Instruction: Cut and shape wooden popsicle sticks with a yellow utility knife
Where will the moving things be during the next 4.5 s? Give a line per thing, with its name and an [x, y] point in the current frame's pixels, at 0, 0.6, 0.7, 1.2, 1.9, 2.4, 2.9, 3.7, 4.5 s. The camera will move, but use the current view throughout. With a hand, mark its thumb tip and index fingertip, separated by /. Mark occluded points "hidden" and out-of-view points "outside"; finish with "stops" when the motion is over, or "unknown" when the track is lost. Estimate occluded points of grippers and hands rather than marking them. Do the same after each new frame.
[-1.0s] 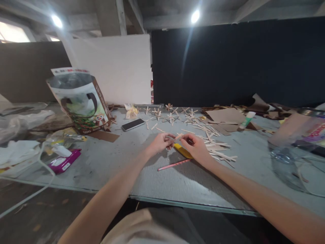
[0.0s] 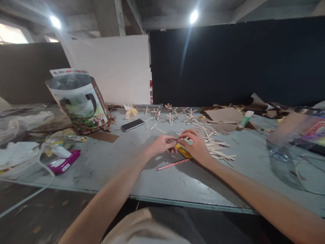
wooden popsicle stick: [177, 140] [177, 141] [176, 141] [177, 142] [176, 143] [176, 142] [175, 142] [173, 133] [162, 122]
left hand: [183, 143]/[182, 143] [182, 143]/[179, 147] [182, 143]/[178, 147] [181, 143]/[177, 147] [180, 145]/[177, 148] [179, 145]/[176, 149] [177, 144]/[177, 148] [172, 135]/[171, 136] [166, 125]/[161, 133]
right hand: [178, 138]/[179, 140] [177, 139]/[179, 142] [177, 139]/[178, 143] [177, 141]/[179, 143] [178, 143]/[177, 145] [178, 143]/[177, 145] [177, 143]/[177, 144] [175, 142]/[175, 144] [175, 147]/[177, 145]

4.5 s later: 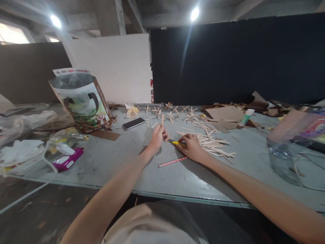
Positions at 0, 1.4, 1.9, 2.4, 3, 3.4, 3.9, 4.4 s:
wooden popsicle stick: [162, 121] [144, 121] [139, 122] [141, 123] [151, 124] [161, 127] [165, 126] [167, 126]
wooden popsicle stick: [161, 129] [161, 129] [161, 129] [161, 129] [162, 132] [170, 134] stops
left hand: [167, 123]/[162, 131] [145, 118]/[148, 128] [141, 120]/[144, 126] [148, 124]/[145, 124] [160, 127]/[156, 129] [165, 130]/[162, 132] [169, 133]/[171, 129] [169, 133]/[172, 128]
right hand: [176, 145]/[178, 143] [177, 143]/[177, 143] [177, 145]/[177, 144] [186, 128]/[186, 131] [163, 132]/[165, 133] [179, 134]/[177, 134] [176, 136]/[172, 137] [176, 135]/[172, 134]

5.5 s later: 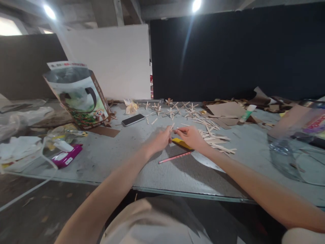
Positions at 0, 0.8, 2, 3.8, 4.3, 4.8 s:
yellow utility knife: [180, 143] [180, 143] [175, 141] [181, 132] stops
wooden popsicle stick: [172, 127] [172, 129] [155, 119] hidden [170, 121] [169, 122]
left hand: [171, 136]/[175, 133] [172, 138]/[175, 132] [159, 121]/[158, 122] unknown

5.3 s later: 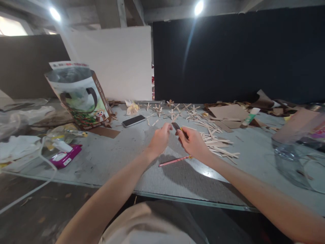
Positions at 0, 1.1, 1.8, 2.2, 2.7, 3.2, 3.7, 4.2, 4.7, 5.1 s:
wooden popsicle stick: [170, 125] [169, 124] [170, 130] [172, 132] [174, 129] [168, 125] [170, 124] stops
left hand: [166, 131]/[172, 131] [168, 126]/[171, 132] [176, 125]/[172, 132] [176, 124]/[171, 132] [179, 128]/[177, 133] [169, 127]/[171, 130] stops
right hand: [177, 131]/[180, 139] [179, 125]/[178, 132] [175, 131]/[180, 135] [173, 133]/[180, 139] [175, 129]/[181, 135] [178, 131]/[175, 129] [178, 132]/[173, 129] [178, 132]/[173, 131] [175, 134]/[171, 133] [173, 132]/[171, 137]

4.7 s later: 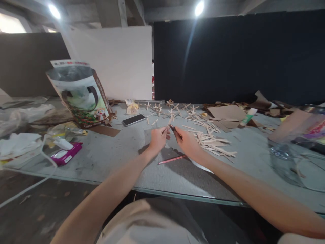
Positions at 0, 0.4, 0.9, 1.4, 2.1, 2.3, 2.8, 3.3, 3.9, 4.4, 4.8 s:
yellow utility knife: [178, 135] [178, 135] [178, 135] [177, 135] [180, 131] [180, 131] [178, 136] [178, 136] [179, 139] [186, 126] [186, 126]
left hand: [170, 126]/[170, 135] [170, 126]/[169, 135] [170, 126]/[170, 134] [170, 125]/[171, 132] [172, 123]/[169, 125] [172, 123]/[170, 126] [169, 126]/[170, 128] [169, 126]/[169, 128] [170, 123]/[167, 124] [171, 126]/[169, 128] [175, 126]/[170, 130]
right hand: [174, 133]/[170, 133] [172, 131]/[170, 136] [169, 130]/[172, 136] [169, 129]/[172, 134] [173, 129]/[176, 137] [174, 129]/[176, 137] [171, 130]/[172, 135] [170, 129]/[171, 134] [173, 127]/[173, 132] [178, 126]/[180, 125] [177, 126]/[182, 131]

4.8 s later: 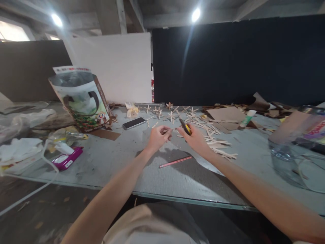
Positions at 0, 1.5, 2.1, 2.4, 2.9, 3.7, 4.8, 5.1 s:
yellow utility knife: [186, 128] [179, 133] [178, 135] [178, 136] [178, 136] [176, 140] [180, 134] [181, 133]
wooden popsicle stick: [172, 129] [170, 121] [170, 123] [170, 124] [168, 124] [165, 120] [169, 120] [169, 120]
right hand: [177, 129]/[182, 133] [178, 133]/[173, 126] [177, 135]/[172, 127] [176, 136]/[171, 129] [172, 134]/[167, 133] [172, 131]/[168, 126] [175, 132]/[171, 126] [176, 132]/[172, 125]

